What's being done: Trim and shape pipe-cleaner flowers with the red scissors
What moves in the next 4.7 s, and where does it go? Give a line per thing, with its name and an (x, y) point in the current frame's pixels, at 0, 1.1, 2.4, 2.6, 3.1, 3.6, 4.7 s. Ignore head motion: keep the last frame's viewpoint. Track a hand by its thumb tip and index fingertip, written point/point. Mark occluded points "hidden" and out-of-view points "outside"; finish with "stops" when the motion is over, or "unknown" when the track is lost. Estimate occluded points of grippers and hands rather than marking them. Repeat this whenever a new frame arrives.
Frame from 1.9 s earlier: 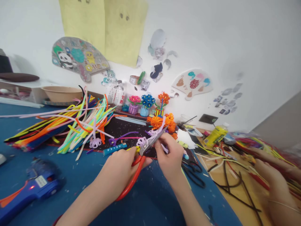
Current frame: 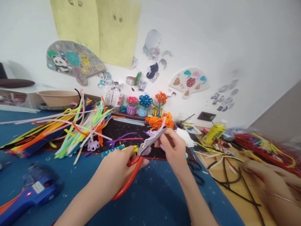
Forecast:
lilac pipe-cleaner flower: (146, 149) (142, 146) (147, 150) (146, 149) (144, 147) (149, 149) (154, 158)
left hand: (142, 159)/(131, 165) (149, 164)/(136, 171) (146, 165)/(133, 168) (145, 161)/(130, 168) (147, 162)/(129, 169) (145, 164)/(129, 170) (146, 161)/(132, 169)

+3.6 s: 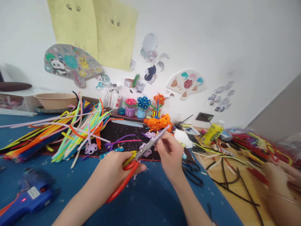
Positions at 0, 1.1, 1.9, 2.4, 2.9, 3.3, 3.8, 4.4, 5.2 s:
red and yellow handled scissors: (137, 156) (139, 157) (134, 153) (112, 137) (111, 128) (139, 145) (126, 135) (118, 130) (111, 128)
lilac pipe-cleaner flower: (146, 151) (152, 161) (153, 159) (165, 158) (162, 161) (150, 162) (136, 154) (141, 143) (143, 140)
left hand: (143, 166)/(127, 173) (144, 164)/(130, 172) (134, 159)/(122, 165) (108, 138)/(104, 129) (113, 133)/(109, 132) (159, 145)/(149, 145) (145, 140)/(138, 136) (132, 130)/(129, 132) (130, 129)/(130, 135)
right hand: (158, 139)/(155, 145) (159, 137)/(157, 143) (163, 134)/(161, 138) (178, 127)/(177, 132) (172, 128)/(171, 133) (158, 133)/(158, 138) (140, 150)/(132, 150) (141, 145)/(138, 139) (146, 143)/(143, 135)

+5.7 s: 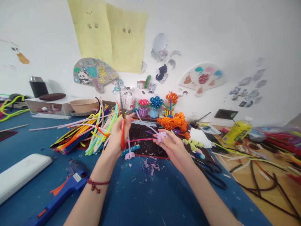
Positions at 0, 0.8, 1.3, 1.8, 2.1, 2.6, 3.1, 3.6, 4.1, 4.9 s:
red and yellow handled scissors: (123, 121) (108, 121) (110, 119) (109, 118) (109, 117) (112, 117) (114, 118) (116, 120) (107, 117) (112, 125)
lilac pipe-cleaner flower: (129, 155) (130, 126) stops
left hand: (130, 115)/(135, 121) (110, 110)/(123, 114) (112, 107)/(124, 113) (112, 107)/(126, 113) (116, 108)/(124, 112) (120, 110)/(130, 113) unknown
right hand: (162, 136)/(160, 132) (159, 139)/(156, 134) (160, 138)/(157, 134) (161, 137)/(158, 133) (161, 136)/(158, 133) (159, 138)/(156, 134) (160, 137)/(156, 134) (167, 132)/(161, 130) (169, 131)/(163, 130) (170, 130)/(164, 130)

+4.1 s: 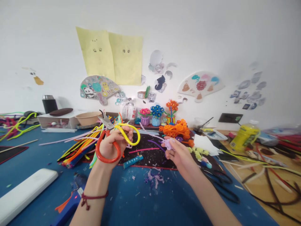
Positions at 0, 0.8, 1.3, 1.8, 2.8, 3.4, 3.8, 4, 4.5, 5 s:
red and yellow handled scissors: (111, 131) (114, 139) (137, 141) (144, 142) (126, 140) (130, 145) (122, 141) (121, 139) (123, 138) (126, 139)
lilac pipe-cleaner flower: (168, 144) (168, 144) (178, 138) (174, 137) (167, 153) (166, 155) (154, 157) (143, 165) (150, 170) (156, 170)
left hand: (125, 139)/(130, 134) (134, 159)/(143, 157) (153, 148)/(155, 153) (156, 139)/(150, 146) (146, 138)/(138, 142) (147, 141)/(142, 146) (140, 136)/(134, 141) (141, 136)/(134, 138) (143, 136)/(136, 137) (147, 140)/(140, 142)
right hand: (170, 140)/(165, 140) (171, 140)/(166, 139) (181, 135)/(179, 133) (175, 139)/(176, 132) (169, 158)/(166, 149) (169, 160)/(163, 150) (161, 157)/(153, 153) (164, 152)/(148, 156) (154, 168)/(144, 162) (153, 169)/(148, 161)

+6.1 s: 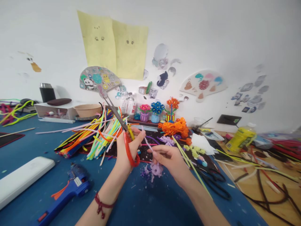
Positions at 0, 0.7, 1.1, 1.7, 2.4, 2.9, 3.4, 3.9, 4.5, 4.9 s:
red and yellow handled scissors: (127, 131) (126, 138) (126, 136) (124, 138) (123, 140) (124, 137) (122, 137) (124, 135) (121, 134) (116, 135)
lilac pipe-cleaner flower: (157, 168) (150, 170) (163, 171) (162, 168) (157, 160) (157, 167) (160, 171) (156, 172) (160, 174) (157, 166)
left hand: (145, 132)/(138, 133) (146, 135)/(139, 139) (146, 135)/(137, 136) (142, 137)/(135, 137) (140, 137)/(131, 138) (144, 137)/(135, 136) (141, 137)/(131, 135) (144, 137)/(135, 135) (141, 135)/(131, 134) (137, 133)/(127, 134)
right hand: (151, 153)/(148, 154) (150, 160)/(150, 156) (156, 148)/(153, 159) (157, 148)/(155, 158) (157, 151)/(156, 155) (155, 150)/(156, 160) (153, 155)/(156, 164) (153, 153)/(154, 162) (153, 159)/(155, 166) (154, 153)/(153, 161)

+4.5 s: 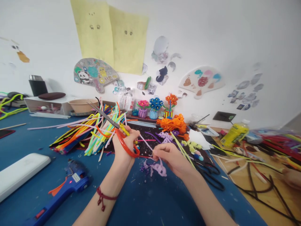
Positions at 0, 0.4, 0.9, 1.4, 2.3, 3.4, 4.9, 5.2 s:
red and yellow handled scissors: (120, 129) (115, 130) (114, 132) (113, 132) (150, 139) (145, 130) (154, 140) (154, 140)
lilac pipe-cleaner flower: (160, 169) (157, 161) (149, 159) (149, 158) (165, 141) (161, 136) (170, 135) (170, 135)
left hand: (141, 131)/(130, 130) (136, 129)/(126, 130) (133, 127)/(125, 130) (131, 124)/(128, 128) (162, 142)/(157, 141) (153, 133)/(148, 133) (159, 145)/(148, 147) (159, 145)/(149, 147)
right hand: (153, 154)/(155, 161) (154, 149)/(153, 156) (153, 152)/(141, 154) (152, 152)/(141, 148) (156, 143)/(160, 133) (162, 140)/(163, 131) (168, 137)/(168, 124) (169, 137)/(168, 126)

